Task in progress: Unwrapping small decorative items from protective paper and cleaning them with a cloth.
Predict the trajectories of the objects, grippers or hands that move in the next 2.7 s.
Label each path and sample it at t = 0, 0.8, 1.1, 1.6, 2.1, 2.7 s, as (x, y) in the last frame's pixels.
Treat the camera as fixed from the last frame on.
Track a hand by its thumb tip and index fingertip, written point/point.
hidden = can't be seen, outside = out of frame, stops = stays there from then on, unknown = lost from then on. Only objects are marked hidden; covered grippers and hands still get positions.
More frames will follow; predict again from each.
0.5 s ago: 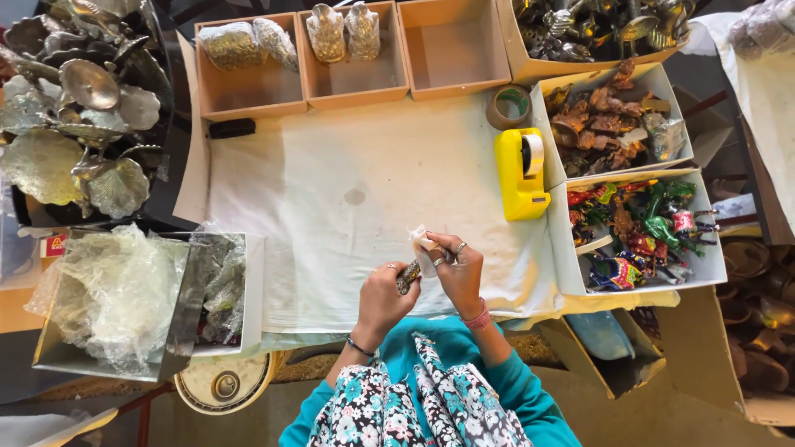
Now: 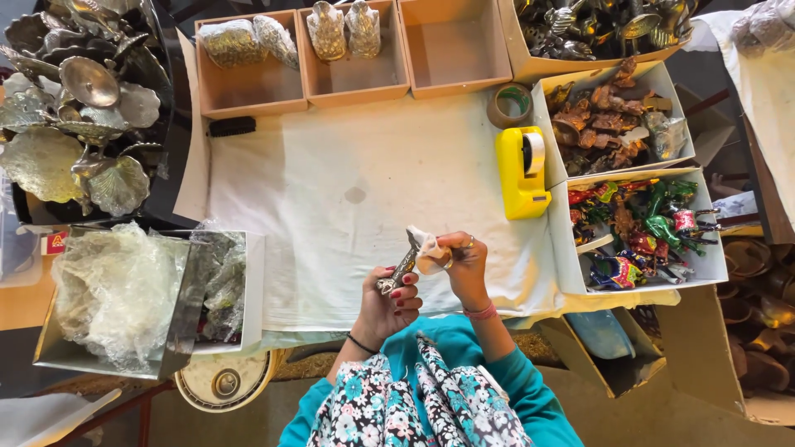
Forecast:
small metal peacock ornament: (400, 266) (412, 251) (406, 249) (415, 259) (400, 277) (365, 251)
small white cleaning cloth: (429, 250) (393, 246) (416, 248) (402, 266) (395, 289) (392, 241)
left hand: (390, 270)/(403, 282) (403, 263)/(417, 261) (412, 264)/(410, 264) (403, 278)/(382, 248) (389, 268)/(395, 238) (365, 234)/(357, 238)
right hand: (434, 250)/(438, 243) (421, 247)/(410, 241) (414, 252)/(411, 241) (417, 256)/(407, 246) (402, 268)/(386, 271) (396, 272)/(380, 257)

